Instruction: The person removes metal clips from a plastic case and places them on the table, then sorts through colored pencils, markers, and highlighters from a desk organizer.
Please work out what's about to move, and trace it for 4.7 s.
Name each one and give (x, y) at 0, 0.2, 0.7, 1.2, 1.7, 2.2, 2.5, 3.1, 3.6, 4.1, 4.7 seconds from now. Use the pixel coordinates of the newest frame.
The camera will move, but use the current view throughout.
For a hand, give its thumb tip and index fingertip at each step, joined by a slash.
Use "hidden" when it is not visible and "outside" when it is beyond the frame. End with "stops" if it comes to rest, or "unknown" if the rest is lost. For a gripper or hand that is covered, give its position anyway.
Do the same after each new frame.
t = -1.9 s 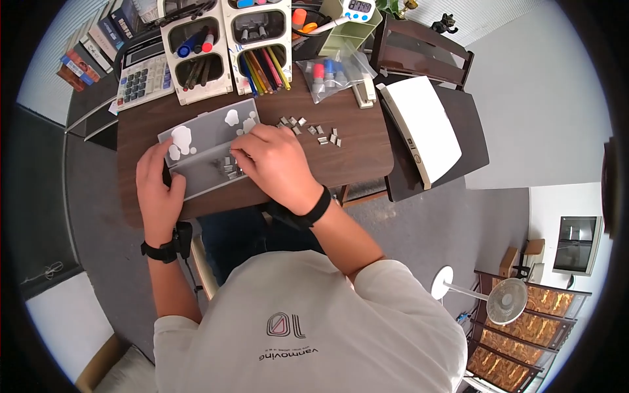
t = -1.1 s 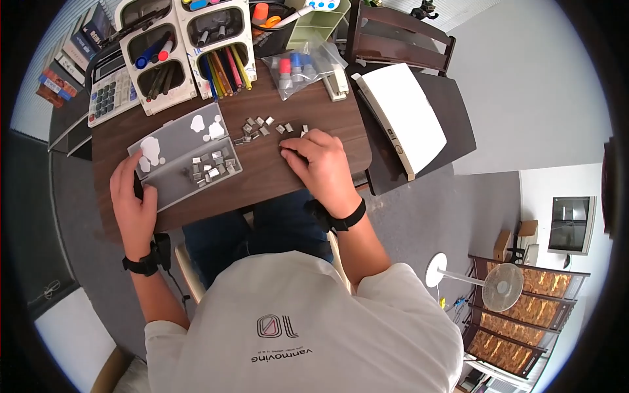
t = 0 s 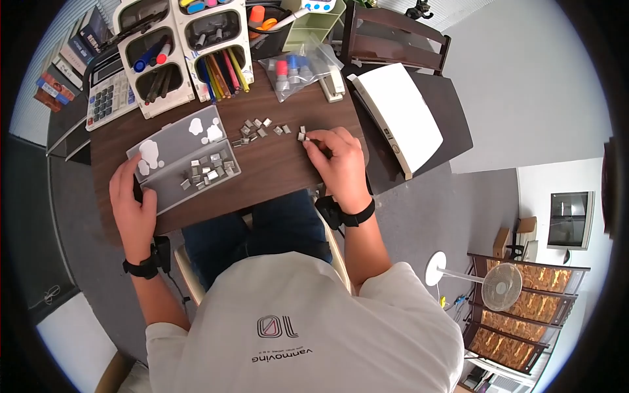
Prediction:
small metal clip: (307, 139) (306, 144) (187, 178) hidden hidden hidden hidden hidden hidden hidden hidden
small metal clip: (301, 137) (301, 137) (301, 137) (292, 138) (283, 140) (276, 164) (203, 175) hidden hidden hidden hidden
small metal clip: (303, 129) (303, 129) (303, 129) (303, 129) (303, 129) (303, 129) (303, 129) (288, 131) (269, 141) hidden hidden
right hand: (307, 145)/(311, 139) (310, 150)/(313, 143) (199, 179)/(202, 176) (284, 144)/(285, 136) (289, 148)/(289, 139) (277, 172)/(277, 160) (209, 183)/(205, 171) (286, 135)/(287, 125) (264, 150)/(267, 141) (200, 179)/(197, 170) (276, 139)/(282, 131)

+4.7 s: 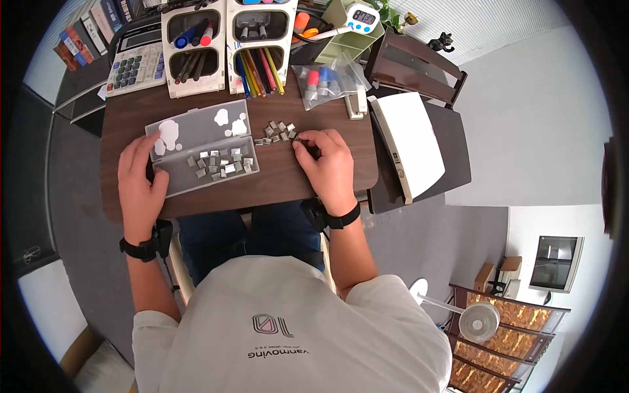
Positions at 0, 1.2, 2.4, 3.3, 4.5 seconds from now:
right hand: (299, 145)/(305, 139) (277, 153)/(273, 137) (223, 173)/(221, 167) (241, 172)/(244, 167) (276, 163)/(277, 156)

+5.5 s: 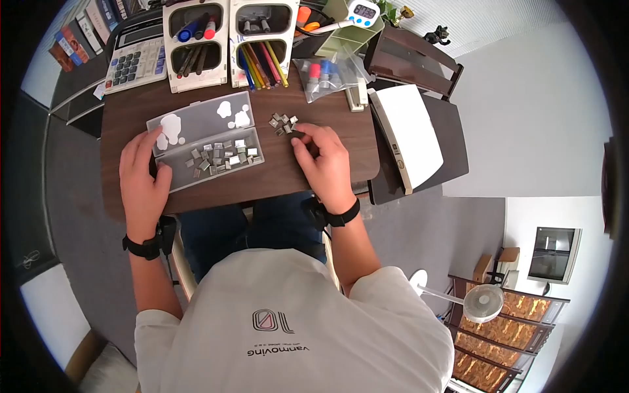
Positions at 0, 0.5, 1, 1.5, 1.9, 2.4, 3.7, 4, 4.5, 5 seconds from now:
right hand: (300, 142)/(301, 131) (290, 154)/(293, 150) (198, 179)/(200, 174) (287, 149)/(289, 143) (285, 152)/(289, 146) (190, 179)/(190, 172) (250, 150)/(251, 146) (218, 167)/(217, 164) (294, 137)/(297, 129) (247, 151)/(246, 142)

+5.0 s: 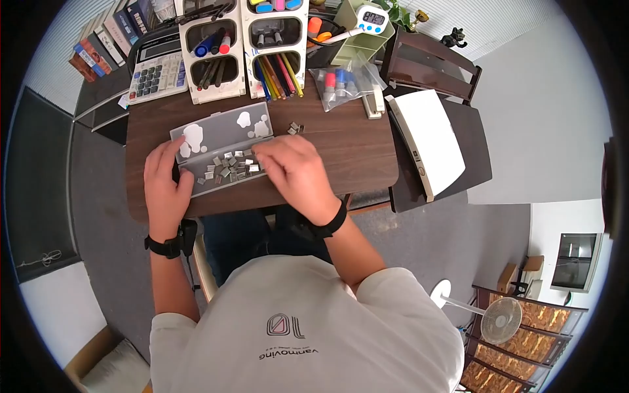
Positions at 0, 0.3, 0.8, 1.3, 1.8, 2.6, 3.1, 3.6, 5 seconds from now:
translucent plastic case: (222, 148) (222, 148) (222, 148) (222, 148) (222, 148) (222, 148) (222, 148) (223, 154) (156, 144)
left hand: (180, 172)/(180, 139) (180, 172)/(180, 139) (179, 171)/(175, 135) (184, 166)/(164, 127) (184, 164)/(171, 128) (185, 164)/(173, 130) (185, 164)/(173, 131) (183, 164)/(164, 130) (174, 168)/(152, 155)
right hand: (264, 159)/(263, 150) (304, 139)/(305, 121) (309, 151)/(309, 143) (306, 136)/(305, 121) (301, 144)/(303, 137) (311, 140)/(314, 130) (308, 143)/(311, 135) (291, 148)/(289, 132) (327, 84)/(278, 97)

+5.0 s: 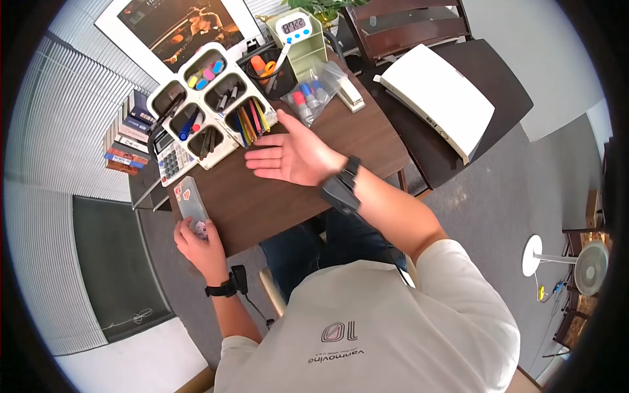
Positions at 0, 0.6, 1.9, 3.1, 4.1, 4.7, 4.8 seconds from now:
bunch of colored pencils: (252, 122) (258, 142) (264, 158) (260, 146) (247, 164) (243, 173) (244, 173)
brown pencil: hidden hidden hidden hidden (271, 168) (285, 151) (251, 135)
left hand: (207, 222)/(188, 218) (193, 235)/(182, 229) (273, 149)/(276, 156) (266, 143)/(270, 139) (246, 152)/(255, 161) (237, 158)/(249, 165) (238, 160)/(251, 166)
right hand: (280, 110)/(256, 139) (253, 151)/(254, 163) (283, 181)/(286, 165) (285, 176)/(281, 147) (289, 174)/(282, 162) (281, 155)/(276, 144) (259, 150)/(255, 137)

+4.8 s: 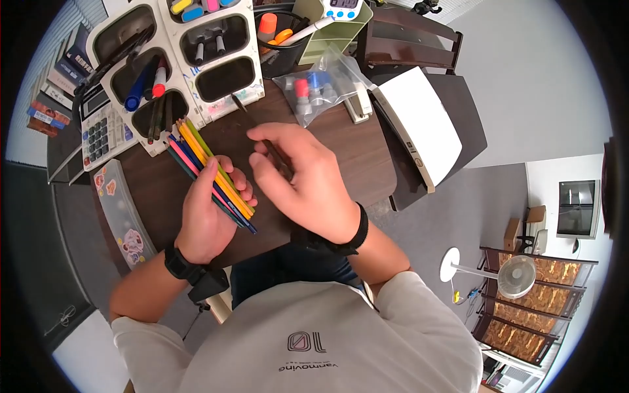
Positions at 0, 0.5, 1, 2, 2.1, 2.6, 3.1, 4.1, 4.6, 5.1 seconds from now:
bunch of colored pencils: (211, 176) (208, 173) (204, 172) (198, 170) (203, 168) (205, 168) (214, 181) (219, 181) stops
brown pencil: (260, 135) (226, 106) (212, 102) (217, 123) (217, 124) (224, 122) (231, 123) stops
yellow-green pencil: (201, 141) (198, 140) (193, 141) (194, 141) (194, 141) (206, 151) (223, 158) (223, 102) (227, 109) (227, 109)
orange pencil: hidden hidden hidden hidden hidden hidden (216, 161) (223, 168) (226, 163) (268, 113)
left hand: (210, 158)/(229, 170) (206, 153)/(224, 164) (203, 155)/(220, 166) (188, 150)/(205, 159) (202, 146)/(217, 158) (204, 150)/(222, 160) (216, 168)/(241, 160) (211, 168)/(240, 156) (221, 171)/(248, 155) (216, 175)/(243, 151)
right hand: (265, 159)/(263, 138) (231, 110)/(222, 99) (226, 109)/(223, 88) (223, 120)/(215, 105) (225, 120)/(216, 105) (228, 122)/(217, 100) (261, 203)/(266, 194) (242, 142)/(231, 118) (270, 199)/(277, 188) (288, 145)/(293, 127)

